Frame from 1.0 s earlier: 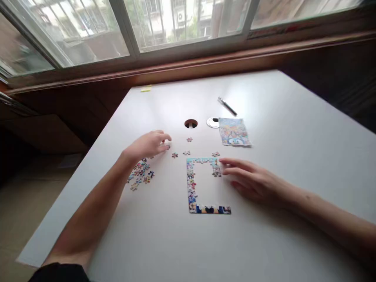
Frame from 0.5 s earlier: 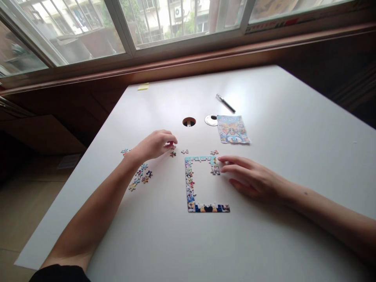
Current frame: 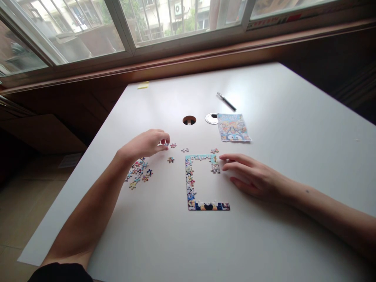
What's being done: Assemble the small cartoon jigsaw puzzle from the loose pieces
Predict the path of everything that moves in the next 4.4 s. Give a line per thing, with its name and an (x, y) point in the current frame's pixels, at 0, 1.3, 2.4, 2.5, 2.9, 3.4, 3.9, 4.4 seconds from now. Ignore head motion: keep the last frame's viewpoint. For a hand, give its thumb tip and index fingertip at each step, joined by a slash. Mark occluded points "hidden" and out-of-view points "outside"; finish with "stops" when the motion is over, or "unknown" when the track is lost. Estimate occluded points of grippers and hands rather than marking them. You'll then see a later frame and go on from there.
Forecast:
multicolored puzzle edge piece: (165, 145) (224, 176) (218, 175) stops
left hand: (169, 149)/(169, 148) (229, 186)/(222, 175) (214, 170)/(219, 171) (210, 168)/(214, 169) (210, 175)/(219, 174) stops
right hand: (236, 179)/(224, 173) (232, 181)/(232, 181) (224, 180)/(222, 176) (224, 180)/(222, 176) (225, 179)/(223, 176) (224, 178)/(222, 173) (227, 180)/(222, 180) (226, 182)/(221, 180)

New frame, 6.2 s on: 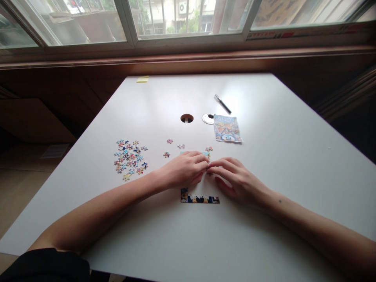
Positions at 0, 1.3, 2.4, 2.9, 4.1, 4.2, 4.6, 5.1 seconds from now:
dark green and red puzzle piece: (166, 155) (166, 155) (173, 151) stops
orange and teal puzzle piece: (209, 149) (209, 149) (209, 149) (209, 149) (204, 154) (201, 159) (167, 137) (199, 167)
left hand: (205, 172)/(210, 170) (163, 158)/(168, 153) (173, 147)/(176, 150) (174, 143)/(177, 144) (190, 155)/(194, 153) (200, 165)/(204, 159) (165, 138)/(167, 137) (197, 173)/(199, 169)
right hand: (218, 179)/(207, 174) (221, 174)/(217, 171) (222, 173)/(217, 169) (224, 167)/(220, 161) (207, 157)/(206, 155) (204, 161)/(206, 158) (208, 155)/(208, 154) (216, 169)/(214, 171)

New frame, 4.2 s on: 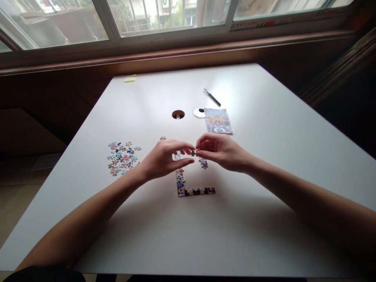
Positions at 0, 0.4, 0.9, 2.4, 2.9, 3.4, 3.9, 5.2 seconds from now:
orange and teal puzzle piece: (193, 153) (159, 135) (192, 161) (203, 163) hidden hidden hidden hidden
left hand: (192, 159)/(196, 152) (158, 136)/(159, 134) (191, 166)/(193, 163) (192, 182)/(206, 170) (194, 185)/(208, 173) (194, 186)/(208, 173) (194, 186)/(208, 174) (199, 189)/(206, 171)
right hand: (197, 154)/(198, 151) (200, 148)/(200, 147) (209, 161)/(207, 163) (215, 168)/(213, 171) (214, 169)/(216, 172) (213, 168)/(216, 171) (212, 166)/(214, 169) (210, 166)/(213, 166)

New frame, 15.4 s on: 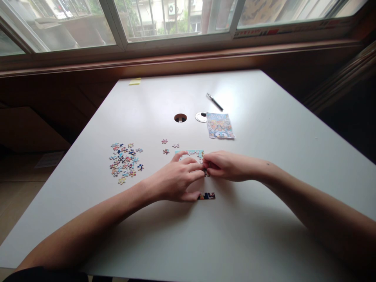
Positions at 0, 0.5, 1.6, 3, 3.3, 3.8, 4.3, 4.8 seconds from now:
partly assembled puzzle border: (193, 175) (193, 175) (190, 174) stops
left hand: (201, 195)/(204, 180) (201, 194)/(204, 179) (179, 161)/(181, 162) (189, 182)/(195, 160) (196, 184)/(203, 167) (195, 181)/(200, 164) (173, 168)/(178, 157) (177, 172)/(177, 161)
right hand: (209, 172)/(214, 172) (209, 171)/(215, 172) (211, 161)/(212, 163) (205, 174)/(206, 165) (208, 175)/(212, 172) (210, 173)/(210, 175) (210, 174)/(216, 175) (211, 174)/(216, 175)

